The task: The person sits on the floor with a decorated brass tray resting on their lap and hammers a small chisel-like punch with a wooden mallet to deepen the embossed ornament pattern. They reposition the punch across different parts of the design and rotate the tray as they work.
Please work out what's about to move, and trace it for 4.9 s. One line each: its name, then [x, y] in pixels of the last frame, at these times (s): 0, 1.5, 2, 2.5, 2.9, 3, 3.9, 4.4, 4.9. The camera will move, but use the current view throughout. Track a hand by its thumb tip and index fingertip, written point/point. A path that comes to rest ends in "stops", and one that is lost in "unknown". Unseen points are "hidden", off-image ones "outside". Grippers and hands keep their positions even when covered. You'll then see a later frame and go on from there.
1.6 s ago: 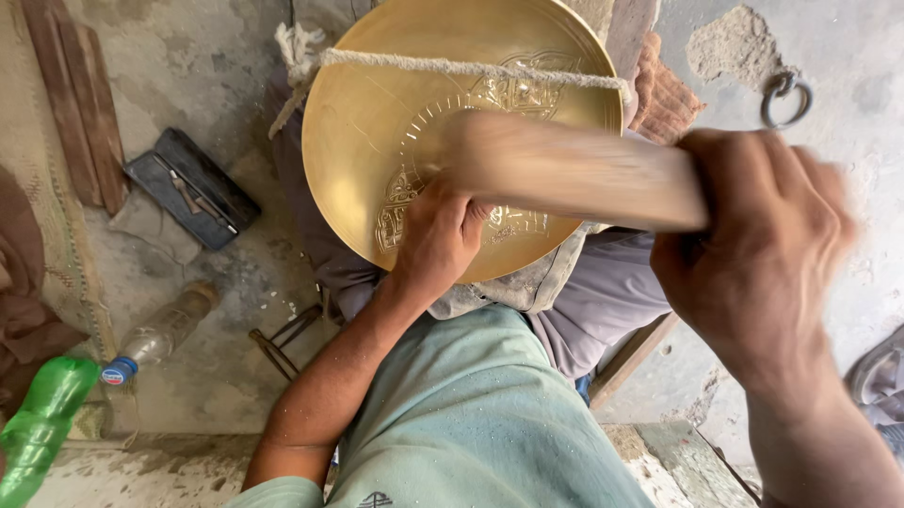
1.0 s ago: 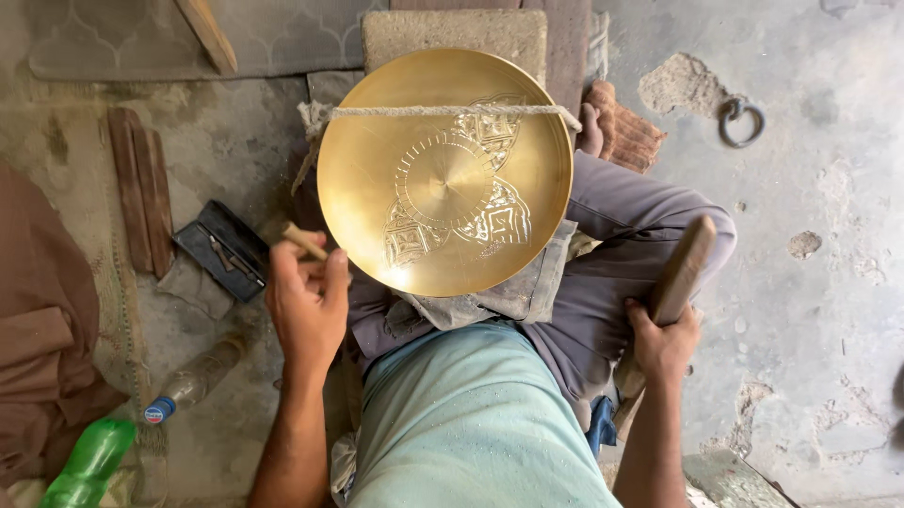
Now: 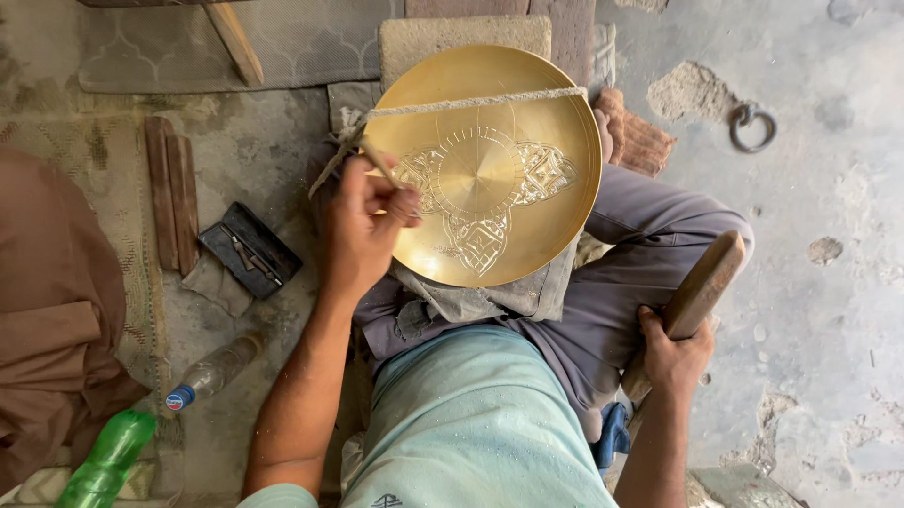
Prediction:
flat wooden mallet: [685, 313] [688, 277] [711, 283] [653, 274] [625, 284] [680, 260] [623, 272] [637, 260] [652, 255]
small chisel-like punch: [384, 169] [527, 242] [521, 241] [518, 238] [509, 242] [507, 241] [500, 241] [504, 232] [502, 234]
left hand: [412, 189]/[396, 168] [506, 253]/[542, 226] [506, 256]/[531, 230] [500, 258]/[524, 225] [493, 256]/[517, 230] [490, 255]/[518, 226] [485, 256]/[509, 229] [492, 251]/[505, 224] [497, 252]/[507, 225]
right hand: [646, 307]/[665, 310] [625, 312]/[656, 275] [637, 308]/[688, 266] [628, 298]/[653, 261] [628, 303]/[639, 258] [621, 295]/[655, 249] [632, 294]/[641, 252] [643, 278]/[648, 228] [623, 284]/[645, 251]

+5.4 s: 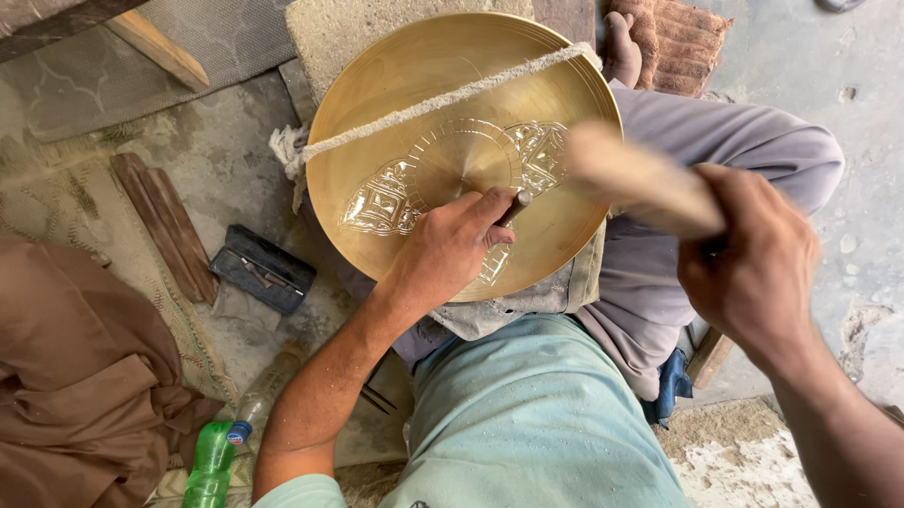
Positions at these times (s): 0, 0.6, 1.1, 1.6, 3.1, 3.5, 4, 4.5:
flat wooden mallet: [685, 205] [708, 182] [713, 175] [676, 207] [770, 93] [700, 171] [704, 154] [720, 118]
small chisel-like punch: [511, 209] [505, 210] [501, 212] [503, 219] [521, 197] [515, 201] [523, 194] [515, 192]
left hand: [508, 230]/[515, 196] [509, 232]/[505, 203] [509, 233]/[500, 203] [514, 231]/[506, 201] [526, 219]/[514, 191] stops
right hand: [683, 229]/[692, 192] [699, 223]/[693, 176] [689, 220]/[707, 173] [681, 207]/[686, 177] [707, 181]/[727, 144] [726, 165]/[725, 134] [754, 164]/[742, 135] [708, 157]/[694, 124]

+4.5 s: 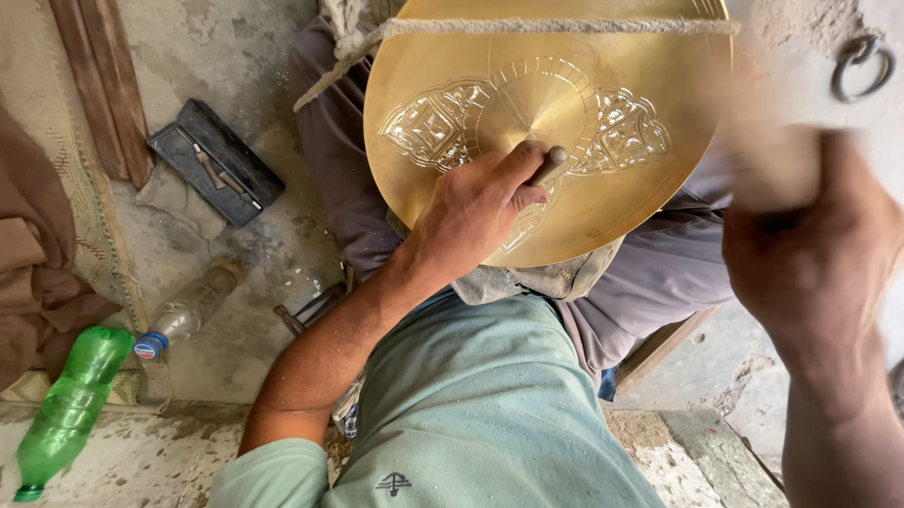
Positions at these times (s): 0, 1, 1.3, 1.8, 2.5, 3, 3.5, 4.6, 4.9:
flat wooden mallet: [774, 155] [741, 162] [742, 171] [747, 161] [764, 150] [805, 101] [763, 115] [737, 96] [701, 149]
small chisel-like punch: [545, 167] [553, 169] [539, 175] [546, 164] [537, 167] [528, 165] [517, 170] [504, 175] [498, 178]
left hand: [550, 193]/[547, 158] [557, 193]/[551, 157] [551, 191]/[545, 155] [554, 191]/[548, 153] [550, 191]/[537, 158] [542, 188]/[528, 153] [532, 189]/[518, 165] [524, 188]/[509, 170] [523, 189]/[501, 175]
right hand: [745, 189]/[751, 154] [759, 191]/[771, 148] [774, 169]/[788, 123] [750, 173]/[762, 138] [743, 173]/[778, 132] [755, 163]/[791, 104] [764, 176]/[764, 147] [745, 158]/[763, 128] [743, 141]/[749, 126]

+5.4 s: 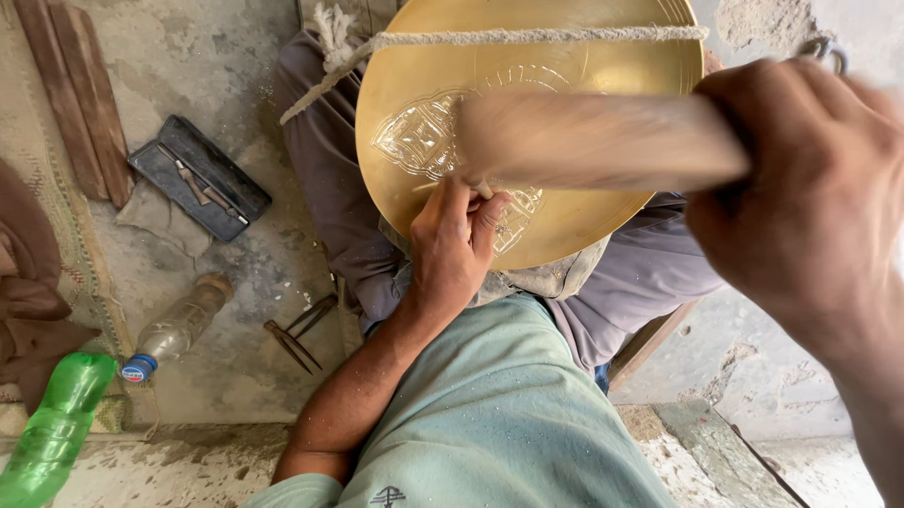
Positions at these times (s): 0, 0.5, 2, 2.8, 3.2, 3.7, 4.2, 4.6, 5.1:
flat wooden mallet: [671, 143] [672, 148] [621, 157] [653, 176] [720, 176] [709, 191] [579, 139] [645, 224] [690, 246]
small chisel-like punch: [480, 189] [477, 190] hidden [452, 228] [371, 202] [486, 174] [480, 162] [483, 167] [383, 202]
left hand: [509, 196]/[486, 186] [507, 197]/[484, 187] [487, 208]/[478, 198] [483, 208]/[462, 200] [408, 211]/[387, 201] [501, 196]/[489, 158] [498, 185]/[480, 172] [500, 179]/[482, 161] [413, 214]/[390, 199]
right hand: [706, 142]/[716, 120] [690, 143]/[711, 119] [652, 154]/[686, 145] [673, 142]/[677, 156] [660, 221]/[704, 221] [659, 265]/[740, 198] [625, 195]/[627, 116] [649, 239]/[645, 176] [639, 262]/[662, 246]

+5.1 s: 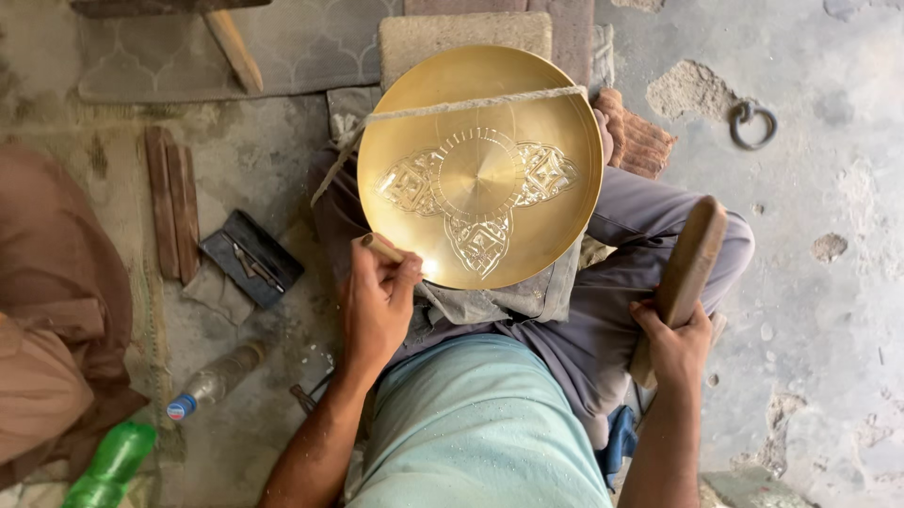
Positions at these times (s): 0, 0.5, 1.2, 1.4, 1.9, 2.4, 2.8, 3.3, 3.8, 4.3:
flat wooden mallet: [682, 282] [686, 276] [626, 179] [523, 192] [583, 178] [592, 182] [523, 214] [546, 197] [580, 204] [672, 252]
small chisel-like punch: [390, 253] [449, 229] [461, 251] hidden hidden hidden hidden hidden hidden [494, 210]
left hand: [414, 260]/[395, 251] [477, 227]/[456, 220] [483, 236]/[468, 239] [483, 243]/[474, 239] [486, 243]/[472, 234] [489, 246]/[473, 243] [488, 256]/[479, 243] [491, 260]/[477, 265] [484, 261]/[472, 271] [509, 239]/[498, 200]
right hand: [637, 302]/[657, 287] [648, 294]/[658, 277] [579, 174]/[549, 134] [576, 175]/[543, 152] [561, 165]/[550, 148] [589, 171]/[583, 152] [570, 169]/[570, 146] [573, 178]/[565, 148] [616, 209]/[581, 166] [647, 297]/[676, 275]

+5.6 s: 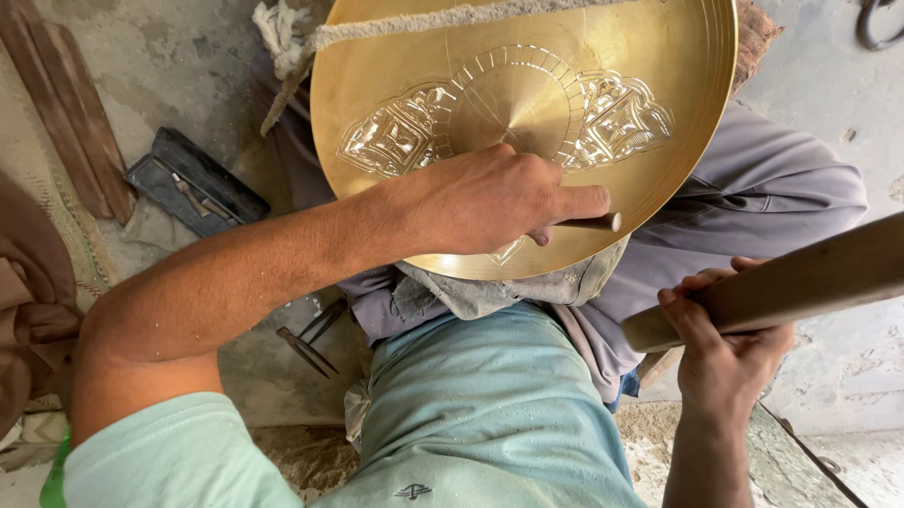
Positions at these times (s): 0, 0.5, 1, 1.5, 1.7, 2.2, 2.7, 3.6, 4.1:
flat wooden mallet: [784, 289] [781, 264] [698, 272] [786, 286] [780, 277] [792, 236] [782, 151] [663, 186] [626, 156]
small chisel-like punch: [582, 222] [583, 221] [580, 223] [579, 221] [580, 217] [532, 171] [554, 186] [536, 185] [534, 190]
left hand: [548, 206]/[592, 204] [548, 204]/[589, 200] [538, 213]/[590, 205] [541, 209]/[598, 204] [542, 211]/[595, 193] [539, 212]/[536, 150] [543, 221]/[557, 164] [534, 213]/[533, 176] [534, 221]/[532, 183]
right hand: [675, 295]/[723, 268] [673, 292]/[708, 271] [683, 288]/[727, 273] [681, 286]/[722, 270] [680, 295]/[721, 270] [702, 276]/[749, 264] [674, 257]/[740, 200] [672, 223]/[702, 150] [644, 217]/[677, 154]

